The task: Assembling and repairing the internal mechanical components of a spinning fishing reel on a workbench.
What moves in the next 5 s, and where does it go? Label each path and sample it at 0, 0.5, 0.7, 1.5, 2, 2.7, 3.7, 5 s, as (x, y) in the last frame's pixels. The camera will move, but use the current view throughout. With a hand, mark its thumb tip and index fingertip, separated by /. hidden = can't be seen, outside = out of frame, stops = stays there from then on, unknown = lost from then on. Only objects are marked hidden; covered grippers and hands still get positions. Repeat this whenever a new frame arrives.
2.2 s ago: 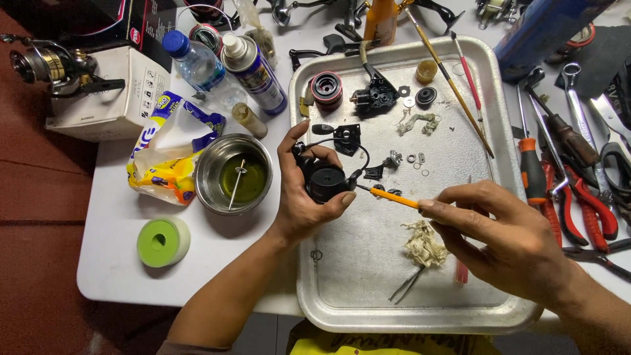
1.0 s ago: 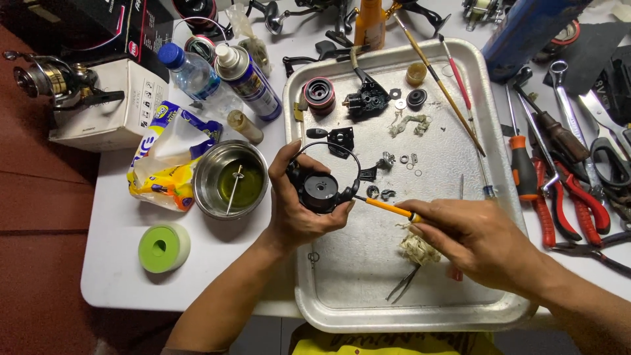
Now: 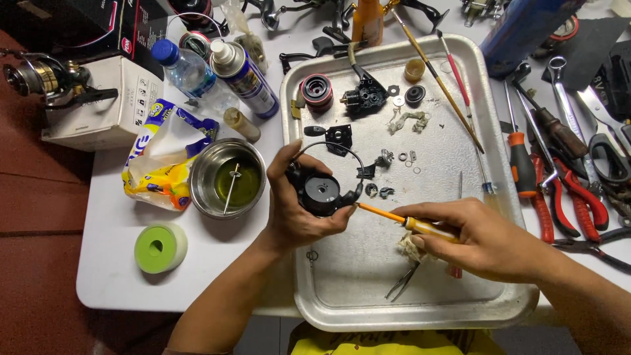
black reel rotor with bail wire: (319, 191) (320, 179) (322, 182) (315, 188) (313, 184) (312, 180) stops
yellow-orange screwdriver: (409, 223) (412, 217) (411, 219) (412, 222) (412, 209) (407, 203) (405, 206) (402, 202)
left hand: (349, 205)/(297, 146) (334, 187)/(307, 130) (342, 193)/(308, 131) (345, 202)/(293, 144) (344, 196)/(290, 140) (341, 188)/(289, 134) stops
right hand: (417, 240)/(387, 216) (420, 238)/(394, 213) (418, 239)/(393, 215) (420, 237)/(392, 213) (431, 225)/(405, 188) (420, 232)/(405, 180) (422, 232)/(417, 184) (414, 211)/(404, 197)

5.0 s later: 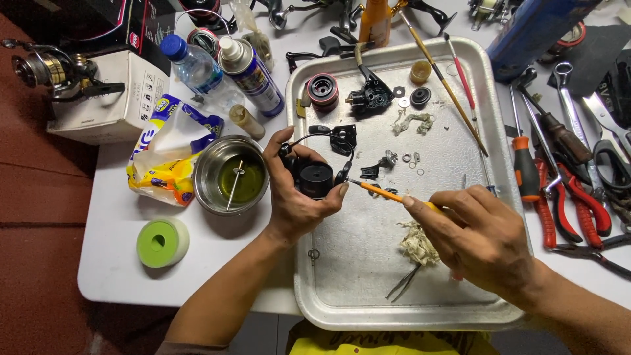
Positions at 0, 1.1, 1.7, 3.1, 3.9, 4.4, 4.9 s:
black reel rotor with bail wire: (314, 177) (318, 182) (320, 181) (342, 199) (360, 212) (358, 210) (355, 206)
yellow-orange screwdriver: (408, 201) (414, 206) (417, 199) (388, 212) stops
left hand: (343, 186)/(293, 131) (347, 189)/(296, 135) (349, 189)/(299, 135) (371, 214)/(323, 156) (387, 229)/(354, 174) (382, 226)/(347, 166) (383, 221)/(345, 158)
right hand: (419, 211)/(409, 197) (410, 226)/(414, 188) (419, 209)/(419, 194) (399, 223)/(395, 209) (405, 229)/(404, 227) (409, 224)/(399, 230) (395, 223)/(394, 221)

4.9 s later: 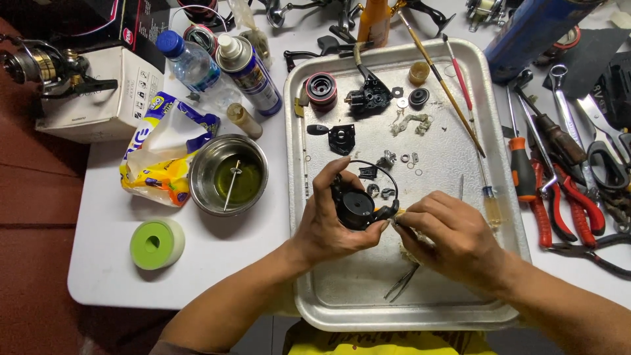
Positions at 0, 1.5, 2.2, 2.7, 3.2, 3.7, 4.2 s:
left hand: (384, 222)/(346, 158) (365, 217)/(355, 148) (381, 238)/(366, 158) (378, 237)/(369, 160) (381, 239)/(371, 161) (380, 239)/(373, 161) (376, 233)/(371, 161)
right hand: (395, 224)/(395, 222) (436, 178)/(438, 155) (400, 228)/(395, 222) (398, 225)/(394, 220) (401, 223)/(398, 222) (404, 224)/(396, 222) (396, 237)/(394, 218)

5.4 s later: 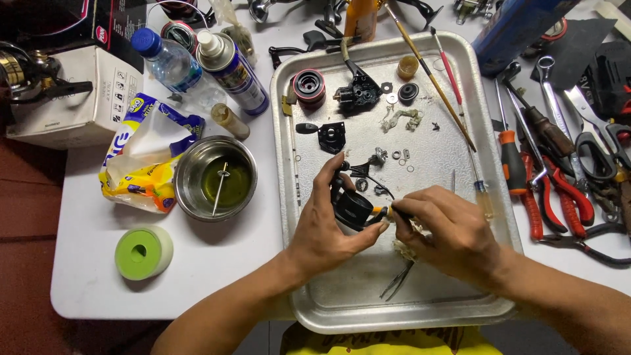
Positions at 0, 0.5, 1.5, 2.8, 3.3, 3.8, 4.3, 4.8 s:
black reel rotor with bail wire: (352, 209) (350, 214) (351, 208) (332, 180) (335, 180) (337, 184) (342, 204) (366, 237)
large crumpled stained rag: (405, 248) (405, 248) (405, 248) (405, 248) (405, 248) (405, 241) (391, 258) (391, 258)
small black bail arm cover: hidden hidden (375, 214) (422, 175) (428, 179) (424, 172) stops
left hand: (381, 223)/(337, 151) (379, 228)/(340, 154) (381, 222)/(343, 159) (341, 194)/(328, 136) (336, 189)/(331, 143) (336, 192)/(333, 147) (353, 236)/(344, 144) (368, 281)/(386, 186)
right hand: (393, 216)/(393, 208) (400, 216)/(394, 218) (400, 220)/(386, 204) (422, 171)/(410, 168) (409, 204)/(415, 177) (432, 251)/(421, 244) (412, 240)/(409, 237) (407, 218)/(395, 205)

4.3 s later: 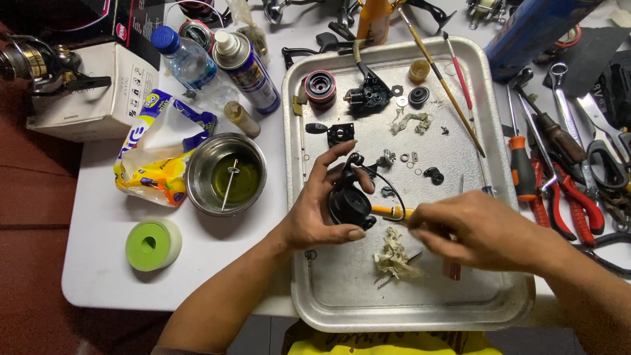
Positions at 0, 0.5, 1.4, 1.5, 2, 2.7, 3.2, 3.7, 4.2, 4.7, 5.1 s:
black reel rotor with bail wire: (349, 202) (372, 235) (355, 205) (356, 204) (359, 200) (325, 167) (316, 164) (319, 165) (318, 165) (318, 168) (320, 170)
yellow-orange screwdriver: (398, 212) (398, 212) (398, 212) (398, 212) (398, 212) (401, 215) (420, 183) (406, 194) (404, 195) (406, 197) (405, 200)
left hand: (359, 233)/(353, 143) (373, 278)/(394, 185) (366, 224)/(381, 197) (364, 213)/(376, 195) (344, 193)/(380, 183) (327, 178)/(338, 150) (337, 172)/(324, 151) (347, 180)/(342, 157) (347, 177)/(344, 158) stops
right hand: (418, 241)/(414, 238) (412, 219)/(401, 206) (420, 188)/(416, 176) (417, 198)/(413, 179) (413, 206)/(410, 185) (410, 229)/(420, 212) (433, 204)/(430, 183) (418, 209)/(409, 196) (412, 210)/(408, 196) (413, 217)/(406, 196) (408, 218)/(405, 196)

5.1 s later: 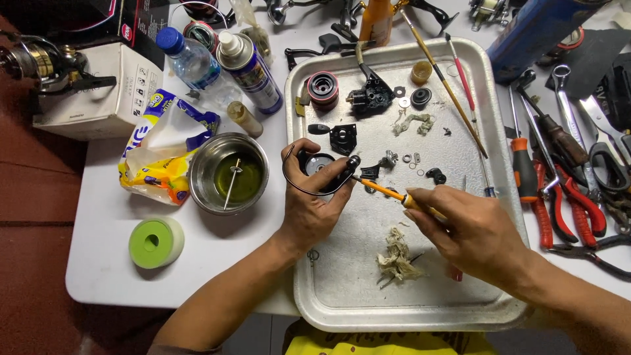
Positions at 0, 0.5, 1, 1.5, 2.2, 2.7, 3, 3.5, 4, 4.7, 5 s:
yellow-orange screwdriver: (407, 200) (408, 200) (406, 200) (414, 200) (414, 204) (406, 199) (413, 190) (395, 256) (411, 199) (406, 205) (400, 198)
right hand: (410, 218)/(407, 196) (412, 217)/(410, 199) (411, 215)/(408, 189) (419, 219)/(408, 191) (415, 232)/(402, 172) (415, 211)/(400, 191) (411, 200)/(404, 172) (410, 262)/(406, 256) (420, 223)/(397, 193) (415, 223)/(390, 205) (412, 219)/(396, 184)

